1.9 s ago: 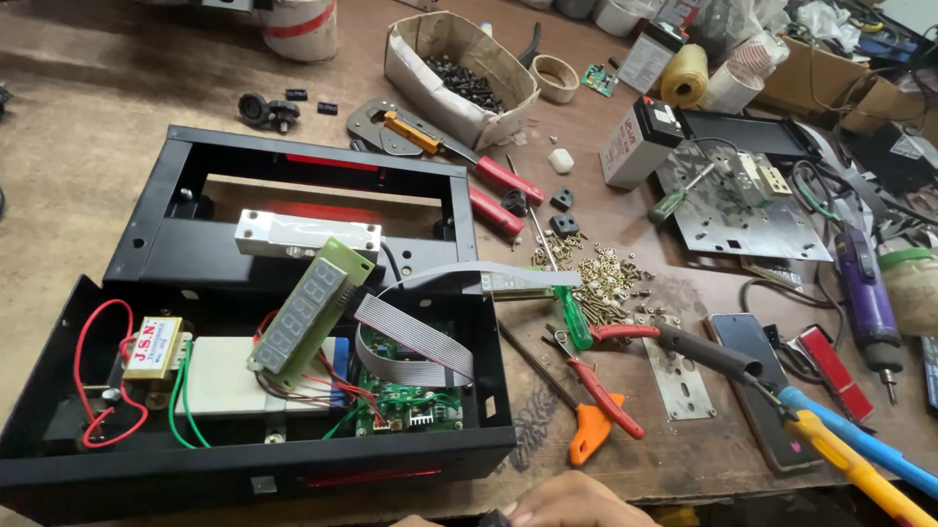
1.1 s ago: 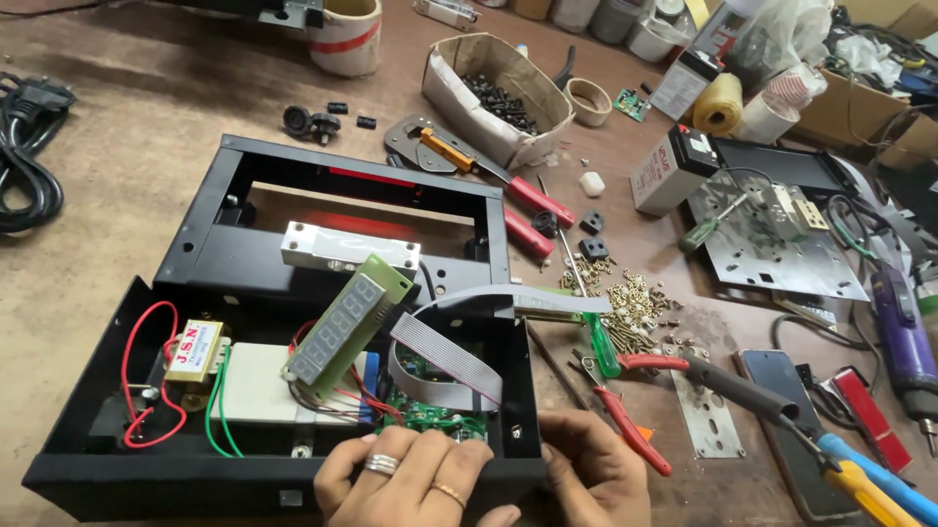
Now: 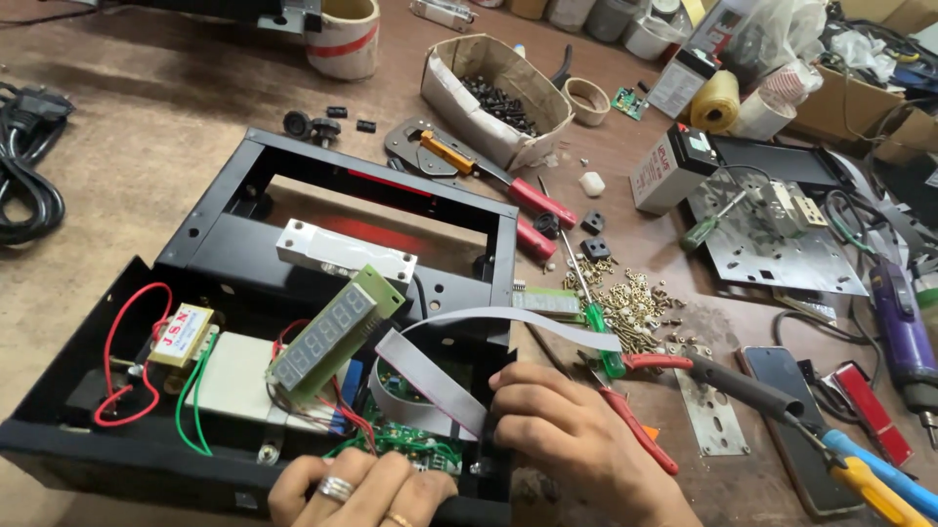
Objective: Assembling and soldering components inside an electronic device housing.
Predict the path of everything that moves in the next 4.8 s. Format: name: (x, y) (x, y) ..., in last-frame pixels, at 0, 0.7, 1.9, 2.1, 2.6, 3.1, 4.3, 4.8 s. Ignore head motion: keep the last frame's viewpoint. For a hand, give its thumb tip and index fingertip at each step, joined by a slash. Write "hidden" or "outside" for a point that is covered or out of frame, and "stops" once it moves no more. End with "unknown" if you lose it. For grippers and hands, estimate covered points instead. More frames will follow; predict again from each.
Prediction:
left hand: (437, 483)/(435, 486) (435, 493)/(437, 481) (454, 512)/(433, 479) (455, 489)/(453, 462) (442, 471)/(439, 448) (447, 489)/(441, 444) (456, 516)/(446, 498) unknown
right hand: (510, 459)/(501, 430) (506, 470)/(501, 430) (514, 480)/(510, 449) (513, 491)/(506, 462) (497, 520)/(493, 501) outside/(500, 522) (496, 499)/(505, 480) unknown

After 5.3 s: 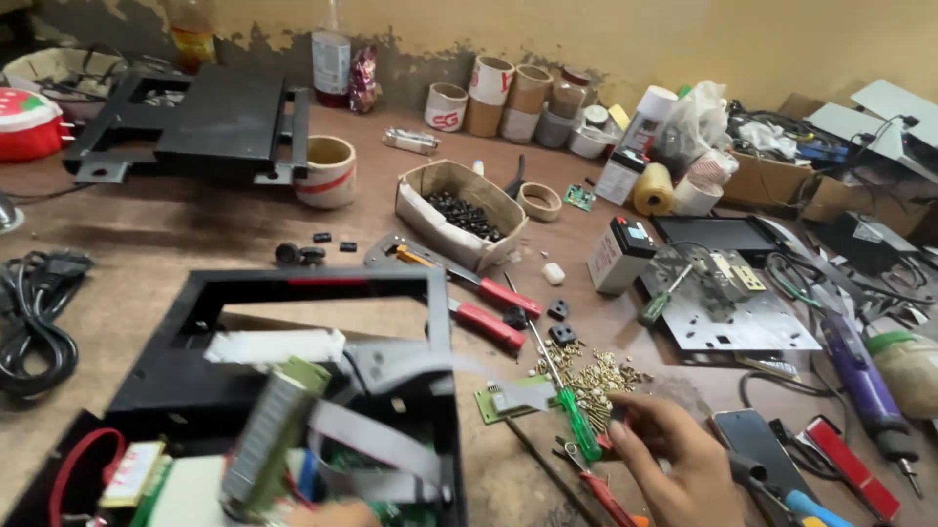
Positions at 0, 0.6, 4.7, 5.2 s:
black metal scale housing: hidden (66, 320) (302, 404) (302, 404)
green seven-segment display board: (273, 436) (273, 436) (273, 436) (315, 398)
right hand: (623, 422)/(619, 393) (625, 399)/(610, 379) unknown

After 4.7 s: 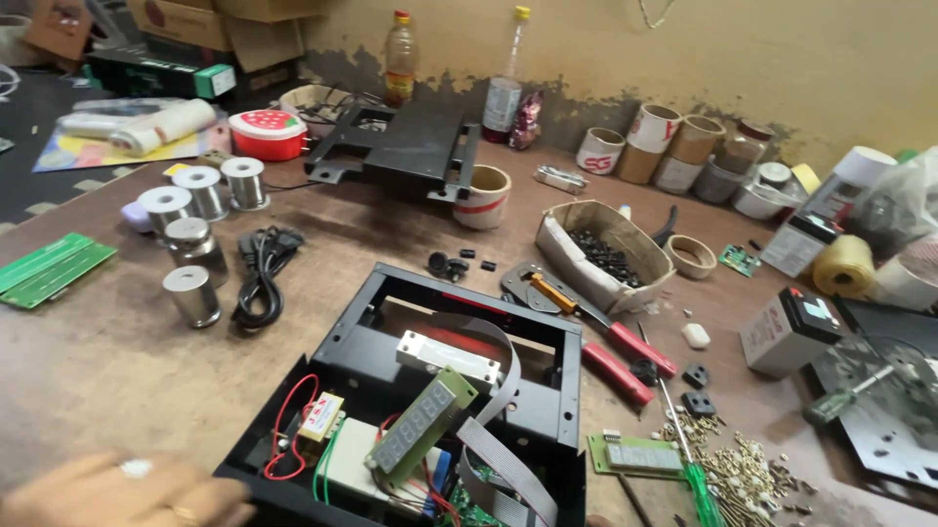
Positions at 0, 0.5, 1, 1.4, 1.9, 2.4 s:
green seven-segment display board: (422, 426) (450, 411) (475, 488) outside (557, 523) outside
left hand: (154, 482)/(144, 451) (472, 435)/(447, 374) (498, 526)/(498, 454) outside/(529, 493) outside/(555, 449) outside/(584, 457)

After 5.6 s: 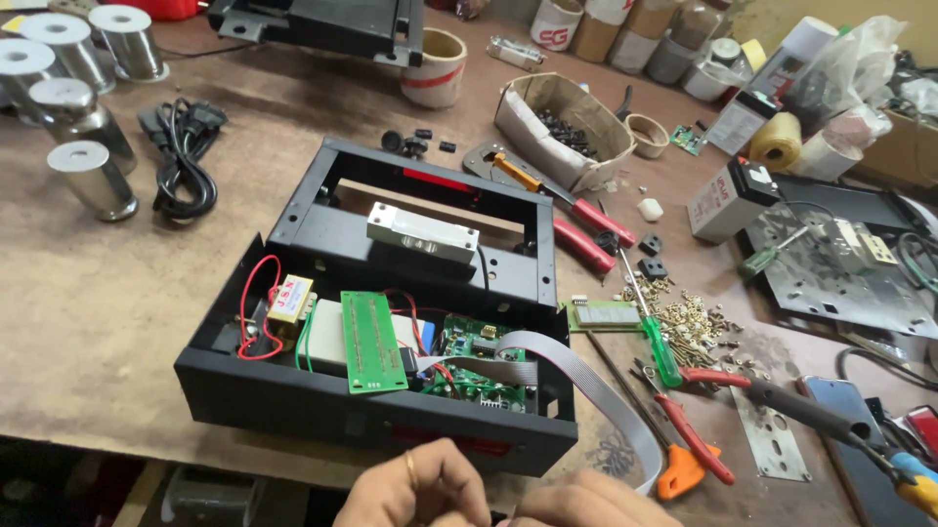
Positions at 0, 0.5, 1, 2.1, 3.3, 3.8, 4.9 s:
black metal scale housing: (396, 307) (396, 307) (396, 307) (396, 307) (396, 307) (396, 310) (429, 384)
long grey ribbon cable: hidden (559, 446) (471, 426) (472, 421) (468, 408) stops

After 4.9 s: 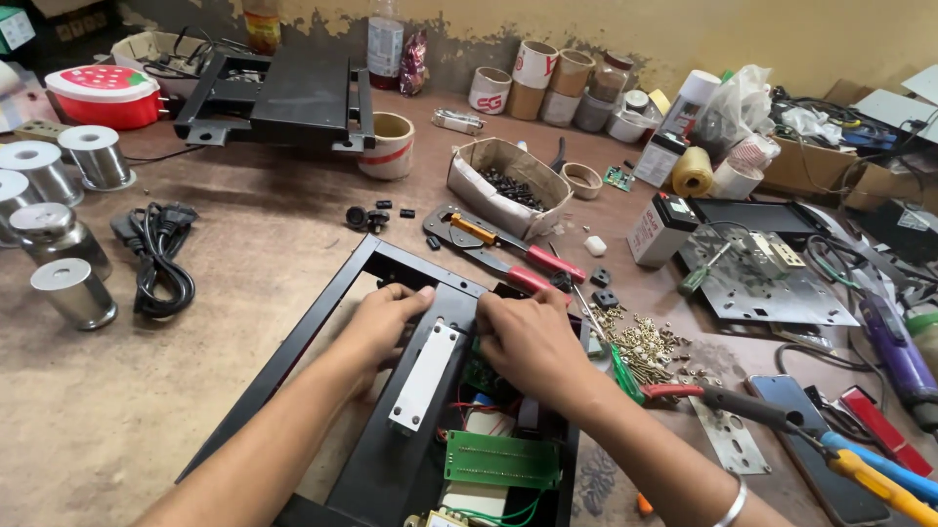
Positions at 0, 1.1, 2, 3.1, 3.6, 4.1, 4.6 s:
left hand: (432, 292)/(426, 306) (471, 311)/(476, 295) (479, 305)/(479, 301) (427, 304)/(429, 310) (425, 303)/(430, 306) (422, 311)/(428, 306) (431, 304)/(450, 311)
right hand: (488, 338)/(491, 327) (496, 322)/(500, 304) (511, 325)/(516, 315) (490, 329)/(503, 297) (493, 342)/(495, 313) (504, 344)/(496, 331) (489, 330)/(504, 299)

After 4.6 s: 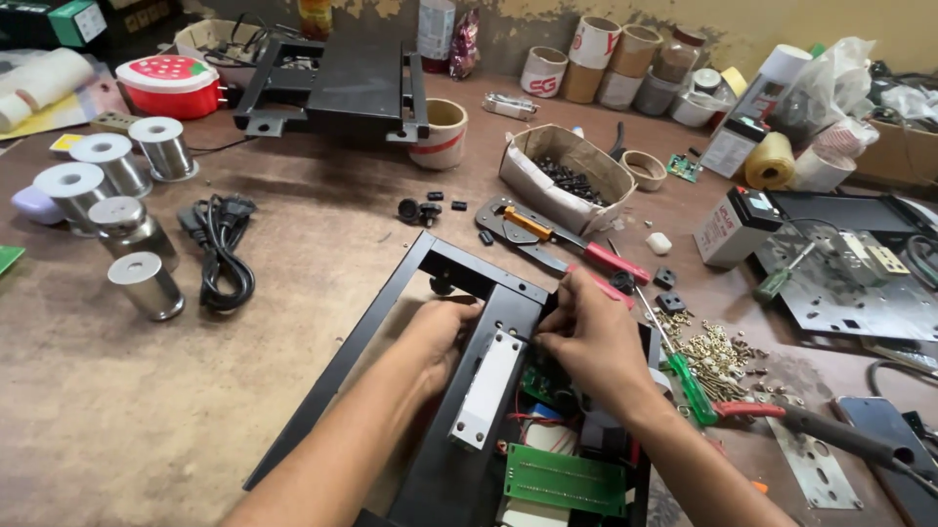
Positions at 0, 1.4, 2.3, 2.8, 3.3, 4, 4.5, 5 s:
black metal scale housing: (476, 410) (476, 405) (476, 404) (473, 403) (472, 390) (471, 376) stops

